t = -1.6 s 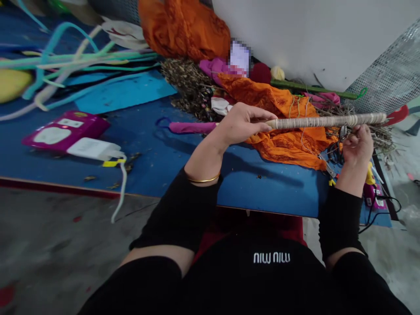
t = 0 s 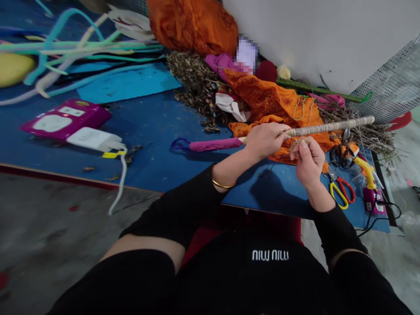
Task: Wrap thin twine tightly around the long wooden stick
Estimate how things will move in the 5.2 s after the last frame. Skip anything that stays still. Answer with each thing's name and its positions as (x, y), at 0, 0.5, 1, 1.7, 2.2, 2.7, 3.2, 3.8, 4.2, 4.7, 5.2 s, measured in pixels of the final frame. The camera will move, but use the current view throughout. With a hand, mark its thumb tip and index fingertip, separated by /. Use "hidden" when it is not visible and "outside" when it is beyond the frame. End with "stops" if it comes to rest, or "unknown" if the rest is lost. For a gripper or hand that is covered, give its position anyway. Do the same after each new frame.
long wooden stick with pink handle: (276, 135) (268, 139) (267, 140) (260, 130) (252, 124) (271, 130) (273, 134) (271, 137) (269, 138) (264, 140) (260, 138)
thin twine bundle: (297, 145) (312, 135) (306, 134) (331, 136) (353, 144) (301, 139) (299, 139) (298, 145) (311, 133) (306, 130) (305, 131)
left hand: (286, 135)/(290, 134) (288, 138)/(287, 141) (286, 143)/(286, 142) (279, 132)/(285, 127) (266, 128)/(272, 124) (284, 132)/(290, 126) (287, 134)/(292, 132) (285, 136)/(289, 137) (286, 138)/(284, 144) (286, 144)/(284, 144) (289, 145)/(292, 142)
right hand: (302, 141)/(295, 153) (312, 137)/(304, 146) (305, 132)/(301, 143) (334, 126)/(329, 138) (354, 129)/(351, 137) (289, 137)/(287, 135) (302, 143)/(294, 153) (302, 139)/(296, 152) (313, 135)/(305, 142) (302, 133)/(298, 144) (301, 134)/(297, 145)

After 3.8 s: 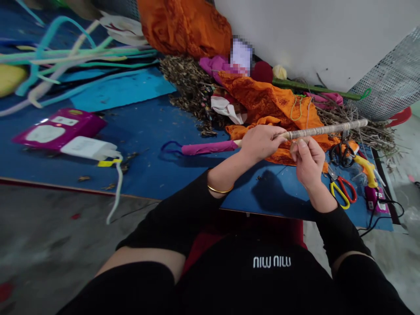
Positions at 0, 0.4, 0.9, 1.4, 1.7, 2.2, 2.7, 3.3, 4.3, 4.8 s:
long wooden stick with pink handle: (269, 138) (266, 140) (262, 141) (258, 140) (255, 134) (245, 126) (267, 129) (274, 135) (272, 138) (268, 141)
thin twine bundle: (296, 146) (309, 134) (304, 130) (303, 131) (320, 130) (357, 139) (324, 134) (300, 138) (294, 149) (308, 133)
left hand: (283, 137)/(287, 138) (284, 139)/(283, 144) (284, 145)/(283, 144) (287, 145)/(291, 142) (279, 136)/(285, 131) (264, 131)/(271, 127) (281, 129)/(286, 124) (290, 133)/(293, 136) (284, 139)/(288, 137) (283, 142)/(288, 141)
right hand: (300, 140)/(295, 153) (311, 135)/(303, 143) (300, 133)/(297, 144) (299, 134)/(296, 145) (319, 129)/(313, 138) (365, 127)/(364, 134) (312, 129)/(310, 126) (305, 145)/(296, 153) (298, 144)/(293, 156) (310, 136)/(302, 145)

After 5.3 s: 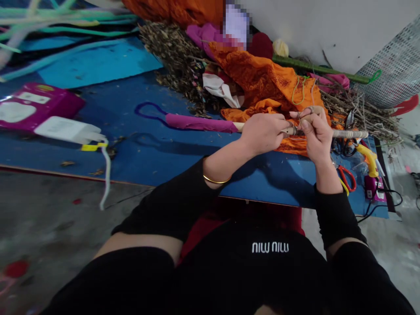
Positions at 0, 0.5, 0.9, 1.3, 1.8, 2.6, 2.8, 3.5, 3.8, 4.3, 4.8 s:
long wooden stick with pink handle: (266, 129) (260, 128) (259, 125) (241, 106) (254, 110) (271, 121) (274, 123) (268, 127) (269, 130) stops
thin twine bundle: (306, 116) (307, 114) (309, 115) (346, 127) (356, 130) (299, 126) (299, 134) (311, 126) (316, 119) (308, 114) (308, 115)
left hand: (282, 132)/(284, 132) (285, 131)/(292, 125) (286, 130)/(291, 128) (267, 110)/(276, 104) (265, 115)/(274, 112) (287, 118)/(294, 119) (286, 123)/(294, 119) (286, 126)/(288, 130) (286, 130)/(289, 131) (287, 134)/(286, 133) (288, 134)/(289, 132)
right hand: (303, 121)/(298, 130) (302, 119)/(297, 131) (304, 118)/(300, 129) (348, 113)/(345, 124) (362, 111)/(357, 122) (305, 133)/(295, 141) (304, 126)/(298, 140) (312, 127)/(301, 138) (317, 124)/(305, 130) (301, 122)/(298, 133) (303, 120)/(298, 131)

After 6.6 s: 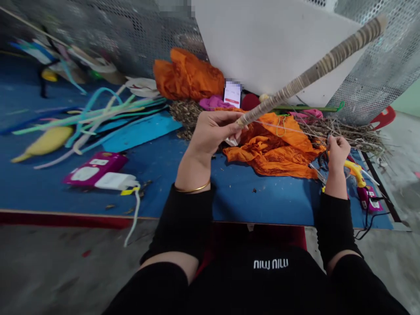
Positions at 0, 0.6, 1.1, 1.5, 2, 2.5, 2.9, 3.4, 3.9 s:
long wooden stick with pink handle: (241, 123) (264, 111) (265, 118) (265, 119) (269, 128) (266, 133) (264, 132) (260, 131) (247, 119)
thin twine bundle: (331, 140) (279, 121) (283, 121) (281, 124) (278, 122) (288, 112) (287, 111) (286, 112) (334, 121)
left hand: (247, 124)/(250, 119) (271, 110)/(272, 108) (276, 116)/(278, 118) (275, 119)/(278, 118) (273, 126)/(279, 125) (278, 131)/(278, 135) (275, 130)/(275, 134) (273, 130)/(276, 131) (257, 122)/(263, 118)
right hand: (330, 136)/(331, 142) (274, 115)/(273, 125) (286, 112)/(284, 127) (282, 117)/(279, 130) (281, 116)/(277, 129) (290, 108)/(286, 117) (287, 109)/(285, 118) (284, 109)/(283, 121) (332, 111)/(334, 118)

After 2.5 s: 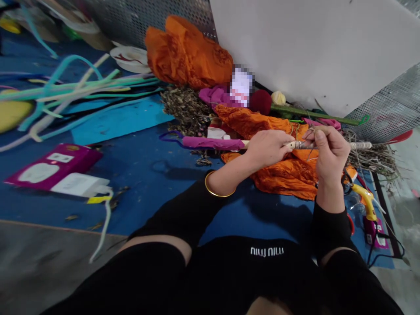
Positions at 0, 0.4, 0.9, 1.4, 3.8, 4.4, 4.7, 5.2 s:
long wooden stick with pink handle: (276, 145) (274, 144) (269, 141) (257, 128) (230, 72) (237, 78) (242, 81) (247, 89)
thin twine bundle: (312, 135) (309, 129) (307, 130) (359, 147) (341, 180) (311, 119) (315, 107) outside
left hand: (290, 147)/(290, 150) (288, 146)/(287, 147) (286, 144)/(288, 144) (269, 133)/(275, 128) (233, 78)/(231, 67) (244, 83)/(241, 72) (247, 88)/(248, 77) (252, 93)/(254, 81)
right hand: (316, 131)/(308, 139) (310, 128)/(304, 136) (305, 127)/(301, 138) (360, 135)/(360, 143) (351, 172)/(339, 158) (307, 111)/(311, 115) (312, 102)/(311, 103) outside/(372, 92)

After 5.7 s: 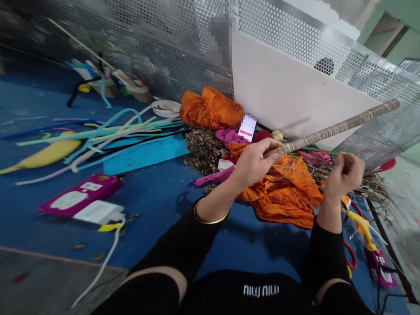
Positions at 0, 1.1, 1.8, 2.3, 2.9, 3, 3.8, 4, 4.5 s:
long wooden stick with pink handle: (279, 153) (287, 163) (294, 165) (298, 164) (288, 160) (286, 163) (274, 169) (273, 170) (276, 173)
thin twine bundle: (343, 163) (306, 171) (305, 171) (310, 171) (305, 172) (304, 173) (316, 162) (310, 162) (301, 163)
left hand: (281, 156)/(283, 149) (290, 165)/(290, 148) (291, 174)/(293, 157) (297, 172)/(296, 164) (287, 163)/(289, 158) (287, 164)/(290, 157) (284, 169)/(284, 169) (283, 170)/(284, 170) (281, 174)/(282, 175)
right hand: (339, 153)/(338, 154) (319, 155)/(310, 169) (313, 156)/(306, 162) (320, 156)/(311, 156) (319, 155)/(312, 166) (315, 156)/(310, 167) (316, 161)/(308, 170) (313, 165)/(304, 174) (304, 160)/(297, 171)

